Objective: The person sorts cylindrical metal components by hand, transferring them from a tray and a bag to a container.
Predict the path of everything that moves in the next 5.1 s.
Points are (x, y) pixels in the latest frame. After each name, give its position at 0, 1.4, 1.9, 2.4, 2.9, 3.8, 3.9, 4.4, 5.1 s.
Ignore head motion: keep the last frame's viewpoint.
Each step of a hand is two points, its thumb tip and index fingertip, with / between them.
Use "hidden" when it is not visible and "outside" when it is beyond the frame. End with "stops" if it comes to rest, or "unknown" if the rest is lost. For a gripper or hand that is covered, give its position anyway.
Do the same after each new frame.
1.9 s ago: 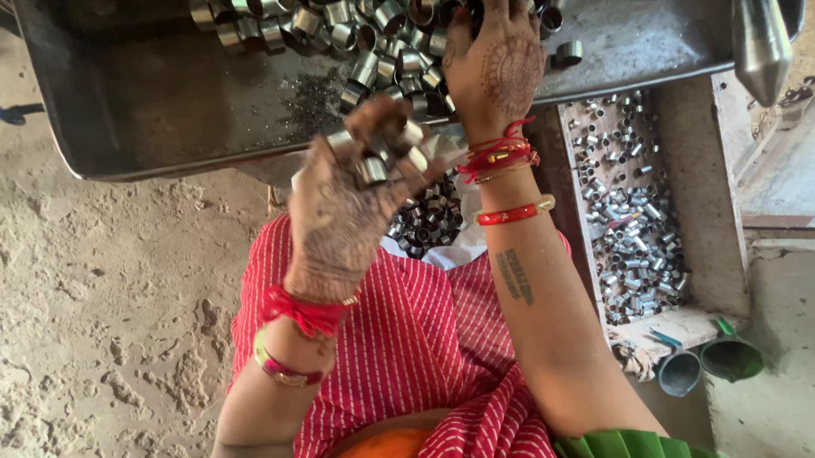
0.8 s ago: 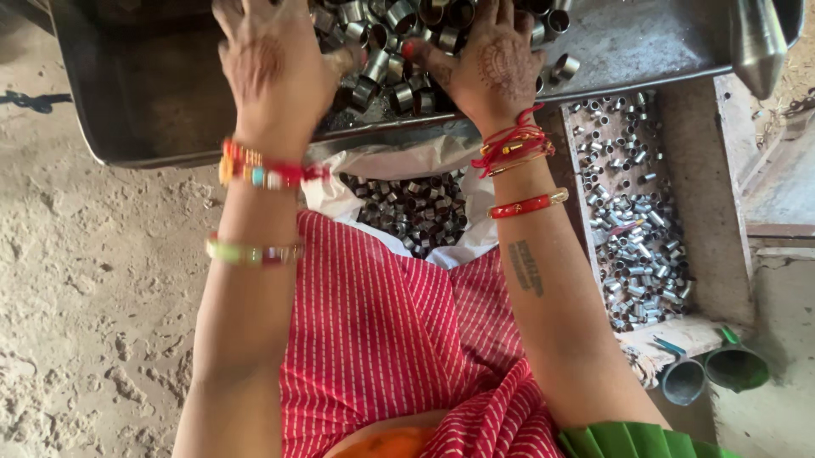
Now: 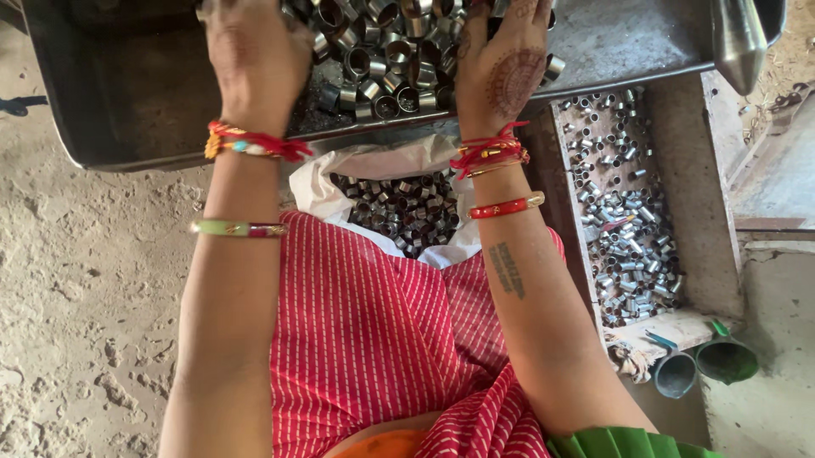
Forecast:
handful of shiny metal rings: hidden (371, 158) (391, 188) (406, 211) (426, 215) hidden hidden hidden hidden
small bunch of metal rings: hidden hidden (515, 23) (436, 178) (449, 225) hidden hidden hidden hidden
handful of shiny metal rings: hidden hidden hidden hidden hidden (185, 42) (185, 45) (188, 40) (267, 68)
left hand: (298, 23)/outside (329, 121)/(384, 102) (388, 176)/(392, 141) (402, 187)/(424, 169) (394, 183)/(430, 175) (205, 16)/(190, 4) (211, 20)/(198, 5) (215, 19)/(198, 3) (262, 71)/(249, 17)
right hand: (478, 2)/outside outside (498, 6)/outside (412, 170)/(425, 152) (452, 234)/(445, 202) (761, 58)/(785, 62) (758, 49)/(785, 53) (726, 9)/(772, 10) (486, 62)/outside

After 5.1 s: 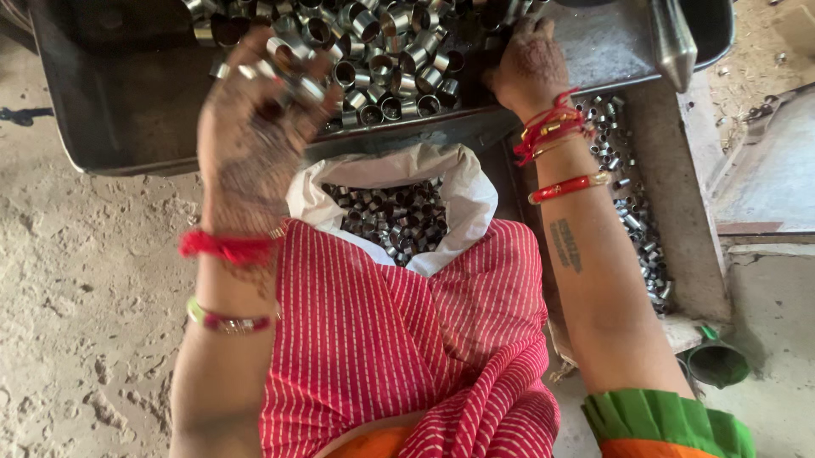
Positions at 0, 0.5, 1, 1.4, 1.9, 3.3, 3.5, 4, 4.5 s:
handful of shiny metal rings: (283, 76) (406, 189) hidden hidden hidden hidden hidden hidden hidden
handful of shiny metal rings: hidden hidden hidden hidden hidden hidden hidden (277, 43) (319, 84)
left hand: (280, 78)/(268, 31) (393, 179)/(413, 153) (418, 224)/(436, 198) (378, 121)/(345, 60) (316, 32)/(313, 5) (325, 89)/(328, 58) (320, 86)/outside (276, 34)/(269, 11) (277, 56)/(305, 56)
right hand: (482, 78)/(535, 11) (521, 29)/(532, 26) (522, 29)/(537, 30) (520, 25)/(546, 16) (522, 25)/(549, 17) (524, 24)/(543, 23) (523, 24)/(544, 25) (513, 24)/(540, 29) (483, 68)/(502, 38)

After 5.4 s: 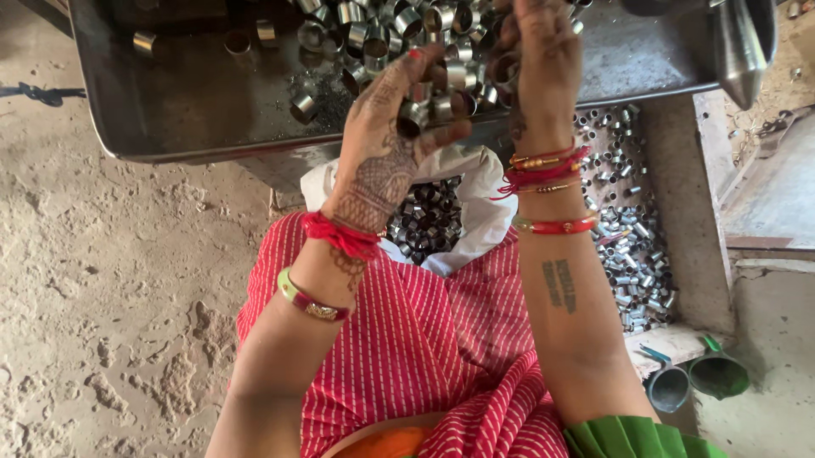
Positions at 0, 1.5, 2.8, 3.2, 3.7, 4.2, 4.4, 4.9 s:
handful of shiny metal rings: hidden hidden (431, 173) (435, 176) (427, 212) (416, 210) (413, 207) (411, 198)
small bunch of metal rings: hidden hidden (489, 123) (485, 126) (466, 163) hidden hidden hidden
left hand: (408, 61)/(433, 50) (422, 239)/(429, 212) (409, 148)/(427, 120) (413, 185)/(429, 128) (424, 224)/(434, 167) (384, 184)/(426, 167) (385, 182)/(426, 167) (379, 166)/(419, 151)
right hand: outside/(508, 20) (488, 54)/outside (518, 117)/(517, 100) (524, 115)/(514, 110) (483, 163)/(485, 151) (466, 108)/(490, 62) (442, 121)/(481, 41) (481, 57)/(498, 36)

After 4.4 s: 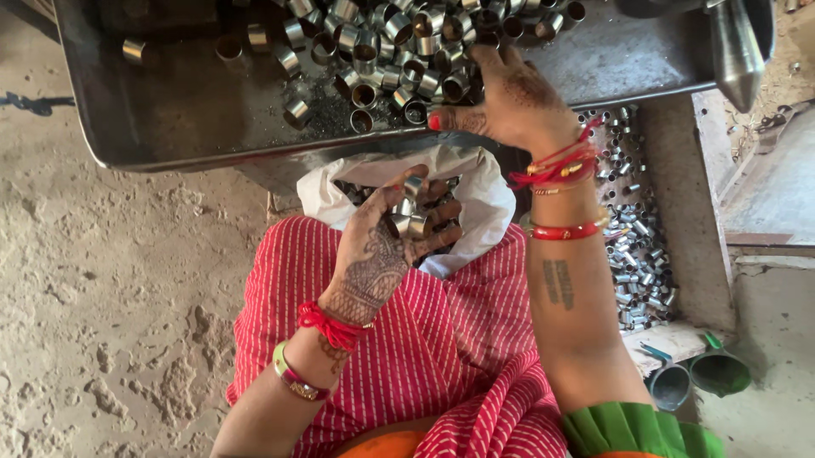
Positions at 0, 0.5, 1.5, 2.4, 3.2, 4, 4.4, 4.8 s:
handful of shiny metal rings: (410, 210) (408, 200) (425, 207) (434, 216) (427, 224) (428, 217) (420, 208) hidden
small bunch of metal rings: hidden (488, 59) (481, 175) (538, 178) hidden hidden hidden hidden
shiny metal ring: hidden hidden hidden hidden hidden (430, 187) (483, 137) (505, 71)
left hand: (382, 185)/(423, 169) (375, 169)/(415, 153) (401, 184)/(427, 158) (428, 233)/(441, 167) (402, 190)/(429, 187) (389, 178)/(430, 158) (424, 203)/(435, 178) (417, 236)/(424, 213)
right hand: (439, 122)/(478, 41) (478, 57)/(495, 36) (475, 208)/(467, 164) (557, 158)/(534, 143) (442, 103)/(454, 54) (446, 204)/(443, 182) (497, 163)/(489, 150) (508, 72)/(524, 30)

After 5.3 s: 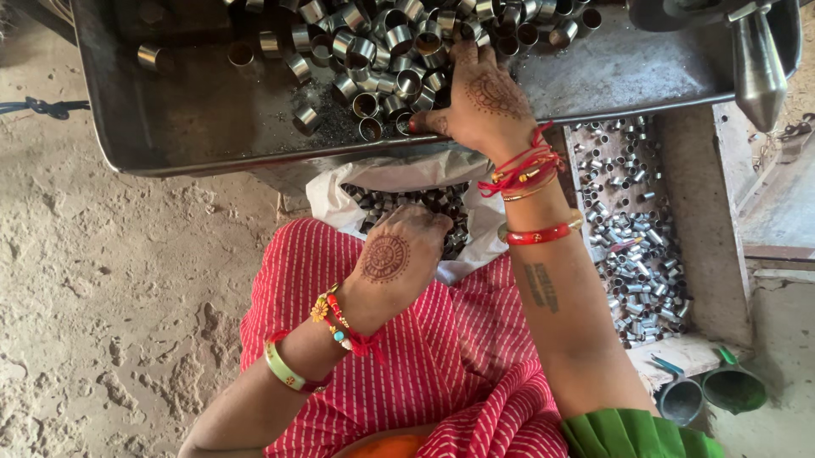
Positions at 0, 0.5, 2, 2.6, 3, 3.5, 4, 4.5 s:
handful of shiny metal rings: hidden hidden (360, 44) (403, 72) (421, 154) (430, 228) hidden hidden
handful of shiny metal rings: hidden (493, 74) (527, 55) (471, 109) (524, 113) (537, 111) (484, 177) (462, 206)
shiny metal ring: (307, 121) (307, 121) (307, 121) (307, 121) (307, 121) (307, 121) (314, 96) (309, 56)
left hand: (433, 247)/(447, 215) (365, 103)/(370, 77) (352, 38)/(343, 6) (370, 59)/(381, 19) (393, 135)/(423, 109) (441, 232)/(431, 207) (319, 102)/(309, 63) (332, 82)/(316, 43)
right hand: (414, 122)/(463, 43) (494, 54)/(485, 47) (567, 22)/(530, 16) (445, 96)/(453, 67) (533, 100)/(524, 91) (576, 84)/(537, 73) (531, 149)/(488, 138) (441, 199)/(435, 183)

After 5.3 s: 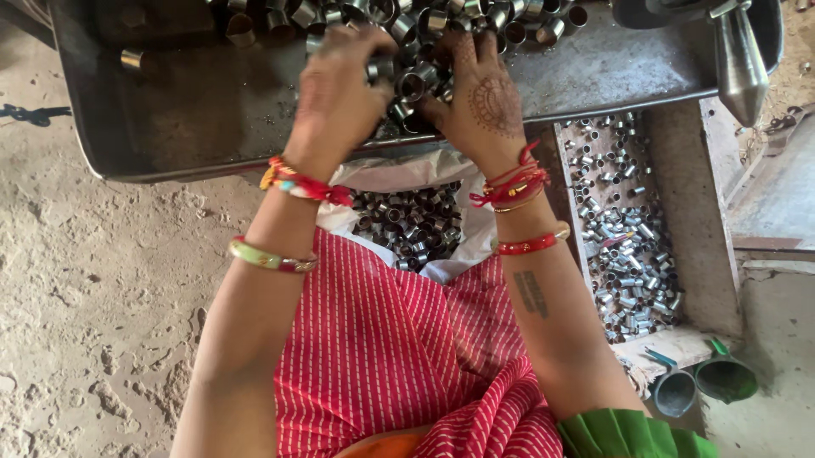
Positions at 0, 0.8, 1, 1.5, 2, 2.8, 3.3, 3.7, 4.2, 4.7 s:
handful of shiny metal rings: (379, 71) (418, 136) (437, 211) hidden hidden hidden hidden hidden hidden hidden
handful of shiny metal rings: hidden (483, 44) (482, 52) (519, 46) (533, 54) (489, 116) (503, 129) (515, 140) (528, 152) hidden
handful of shiny metal rings: hidden hidden hidden hidden hidden (413, 166) (416, 211) (415, 215) hidden hidden
left hand: (377, 82)/(388, 45) (406, 142)/(417, 111) (440, 221)/(441, 183) (429, 179)/(436, 165) (421, 127)/(396, 66) (375, 126)/(421, 126) (379, 181)/(415, 177) (380, 181)/(419, 179) (374, 224)/(369, 232) (224, 247)/(222, 243)
right hand: (425, 101)/(452, 39) (496, 35)/(494, 15) (504, 40)/(499, 12) (566, 33)/(543, 13) (589, 29)/(557, 4) (490, 105)/(483, 78) (434, 184)/(426, 139) (447, 197)/(426, 152) (510, 161)/(522, 118) (448, 222)/(436, 212)

